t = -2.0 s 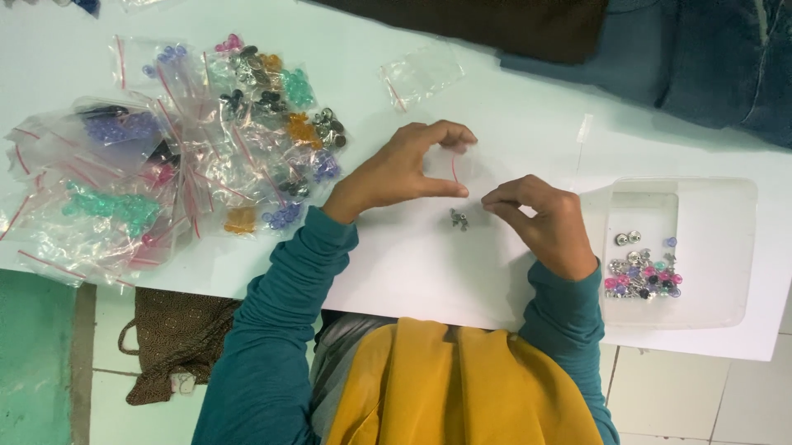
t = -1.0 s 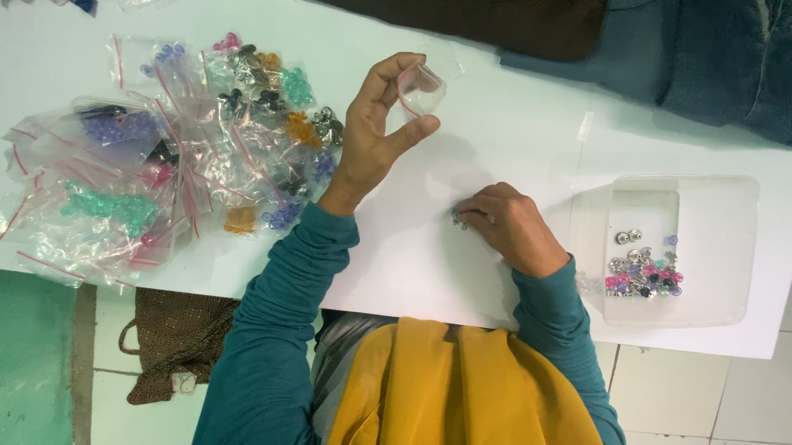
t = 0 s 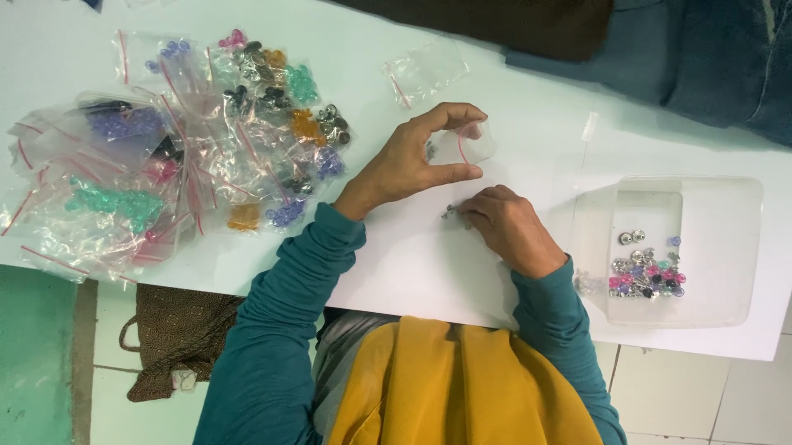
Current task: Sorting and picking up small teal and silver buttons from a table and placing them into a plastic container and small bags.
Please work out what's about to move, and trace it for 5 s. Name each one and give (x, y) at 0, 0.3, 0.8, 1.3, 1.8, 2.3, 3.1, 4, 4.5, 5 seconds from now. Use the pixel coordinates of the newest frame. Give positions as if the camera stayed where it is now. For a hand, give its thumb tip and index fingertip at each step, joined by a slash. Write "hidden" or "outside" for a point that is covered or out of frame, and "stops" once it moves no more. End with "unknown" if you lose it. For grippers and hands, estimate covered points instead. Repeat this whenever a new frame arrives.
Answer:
small clear zip bag with red seal: (462, 143) (468, 155) (471, 165) (470, 167) (470, 168) (475, 185) (470, 173) (471, 179) stops
left hand: (479, 179)/(480, 119) (481, 188)/(486, 131) (483, 197)/(491, 142) (483, 199)/(490, 146) (484, 201)/(490, 148) (485, 218)/(497, 166) (477, 207)/(487, 150) (479, 211)/(488, 155) stops
right hand: (469, 214)/(463, 207) (482, 207)/(477, 200) (494, 203)/(488, 191) (482, 201)/(479, 189) (486, 197)/(484, 190) (490, 185)/(494, 180) (483, 215)/(479, 203) (468, 225)/(463, 223) (497, 212)/(491, 213) (503, 196)/(497, 192)

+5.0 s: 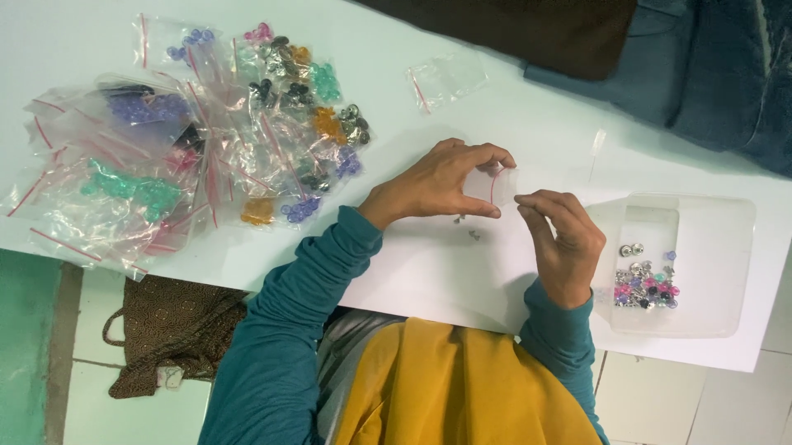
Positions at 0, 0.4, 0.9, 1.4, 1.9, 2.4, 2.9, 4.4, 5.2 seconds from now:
small clear zip bag with red seal: (493, 187) (490, 184) (490, 187) (484, 175) (482, 173) (484, 177) (490, 192) (486, 179) (483, 160)
small silver stud button: (475, 235) (466, 235) (508, 215) (505, 194) hidden hidden hidden hidden hidden
small silver stud button: (462, 216) (462, 216) (462, 216) (462, 216) (462, 212) (474, 214) (511, 203) hidden hidden
small silver stud button: (457, 221) (457, 221) (457, 221) (457, 221) (457, 221) (457, 221) (457, 221) (511, 203) hidden
left hand: (500, 222)/(511, 168) (499, 220)/(510, 165) (500, 223)/(511, 169) (494, 213)/(504, 156) (491, 208)/(500, 152) (492, 211)/(502, 157) (497, 227)/(511, 174) (500, 218)/(509, 161) (480, 126)/(520, 138)
right hand: (526, 203)/(521, 199) (476, 239)/(473, 232) (518, 217)/(515, 211) (516, 194)/(514, 189) (468, 217)/(467, 211) (476, 218)/(480, 212) (511, 202)/(518, 198) (524, 208)/(516, 203) (533, 166)/(537, 146)

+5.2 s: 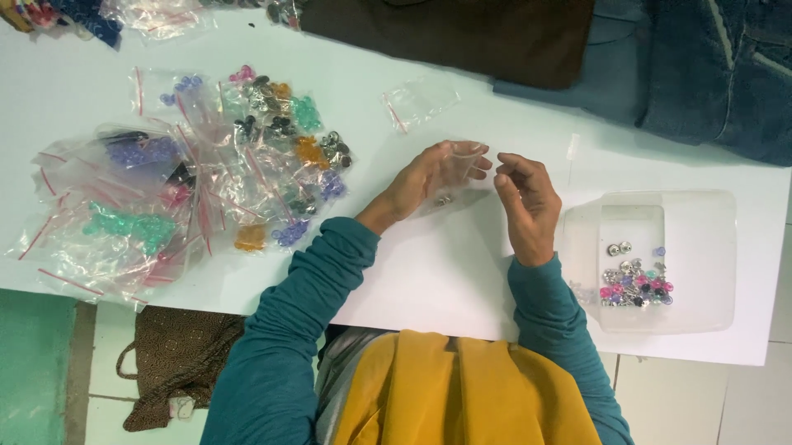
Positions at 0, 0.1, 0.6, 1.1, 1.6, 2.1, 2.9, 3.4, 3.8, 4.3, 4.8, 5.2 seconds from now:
small clear zip bag with red seal: (453, 173) (453, 171) (477, 171) (483, 177) (466, 188) (454, 180) (262, 269) (166, 226) (222, 214) hidden hidden hidden
left hand: (445, 142)/(487, 149) (438, 137)/(484, 143) (474, 181)/(475, 170) (477, 193)/(475, 185) (480, 188)/(483, 184) (458, 166)/(461, 164) (239, 269)/(235, 267) (135, 207)/(75, 196) (282, 235)/(272, 224) (513, 292)/(541, 292) (612, 296)/(645, 260) (614, 275)/(621, 263)
right hand: (501, 175)/(503, 155) (491, 178)/(498, 154) (479, 182)/(481, 182) (501, 175)/(500, 174) (461, 197)/(467, 193) (449, 200)/(459, 203) (298, 267)/(297, 258) (210, 203)/(188, 175) (294, 232)/(279, 210) (527, 291)/(527, 271) (670, 302)/(681, 257) (652, 290)/(660, 269)

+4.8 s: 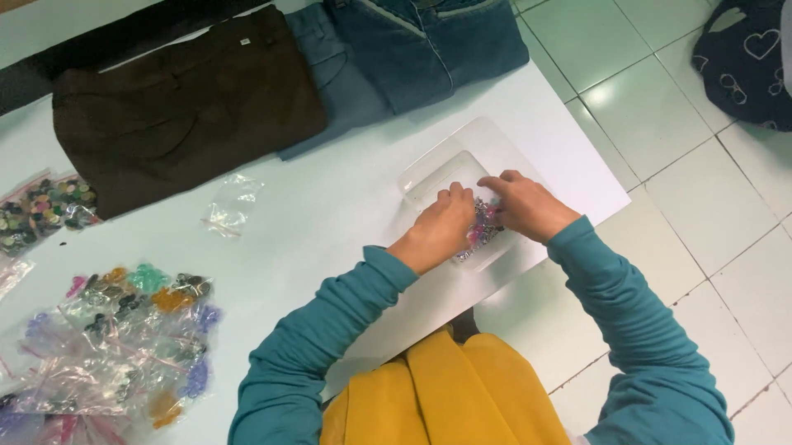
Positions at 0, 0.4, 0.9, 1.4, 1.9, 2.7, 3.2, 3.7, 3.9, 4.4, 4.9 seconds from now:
left hand: (465, 245)/(463, 205) (464, 225)/(462, 214) (469, 241)/(467, 210) (453, 234)/(456, 229) (445, 227)/(446, 226) (424, 216)/(441, 226) (422, 214)/(440, 227) (429, 227)/(445, 239) (431, 227)/(445, 239) (431, 201)/(449, 205) (436, 196)/(450, 202)
right hand: (497, 222)/(480, 186) (492, 218)/(487, 199) (492, 235)/(482, 210) (512, 208)/(492, 213) (514, 198)/(495, 204) (517, 197)/(499, 198) (515, 199)/(504, 194) (529, 188)/(523, 177) (526, 187)/(521, 175) (522, 174)/(509, 165) (521, 169)/(509, 160)

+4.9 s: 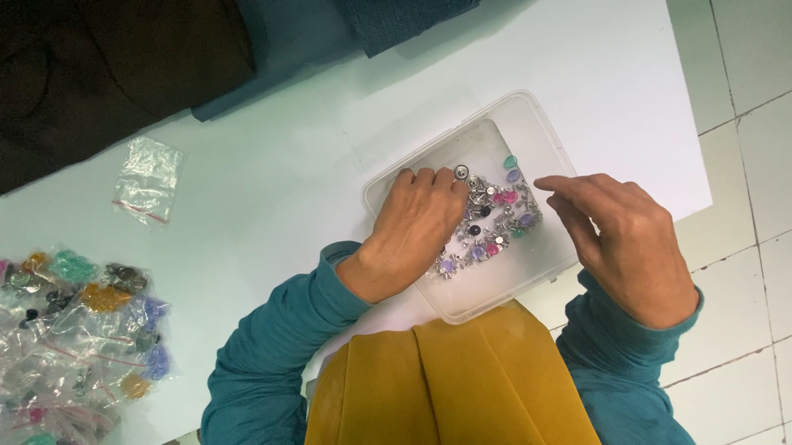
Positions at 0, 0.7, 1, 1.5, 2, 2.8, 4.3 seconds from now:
left hand: (423, 200)/(441, 213) (428, 183)/(449, 194) (432, 178)/(455, 191) (456, 176)/(472, 170) (459, 175)/(475, 168) (451, 183)/(471, 162) (421, 288)/(435, 285)
right hand: (556, 202)/(542, 184) (550, 183)/(540, 170) (553, 194)/(542, 179) (482, 202)/(473, 189) (475, 216)/(462, 180) (474, 195)/(469, 176) (439, 281)/(439, 248)

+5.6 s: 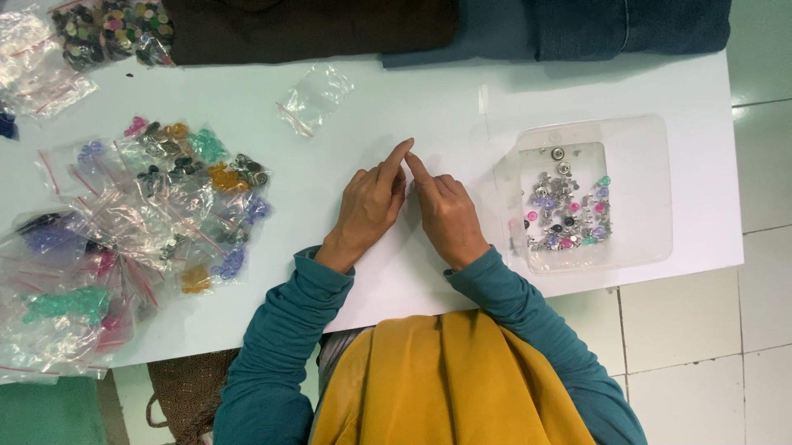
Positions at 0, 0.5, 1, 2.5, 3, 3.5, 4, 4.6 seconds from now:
small silver stud button: hidden hidden hidden hidden hidden hidden (411, 216) (402, 203)
left hand: (400, 180)/(408, 143) (413, 171)/(425, 133) (578, 182)/(586, 185) (579, 173)/(575, 179) (585, 167)/(583, 174) (613, 164)/(619, 153) (406, 222)/(406, 213) (399, 210)/(397, 202)
right hand: (419, 186)/(412, 160) (444, 226)/(434, 207) (609, 190)/(606, 181) (594, 191)/(591, 183) (604, 184)/(603, 179) (614, 176)/(616, 169) (445, 239)/(439, 235) (426, 208)/(423, 205)

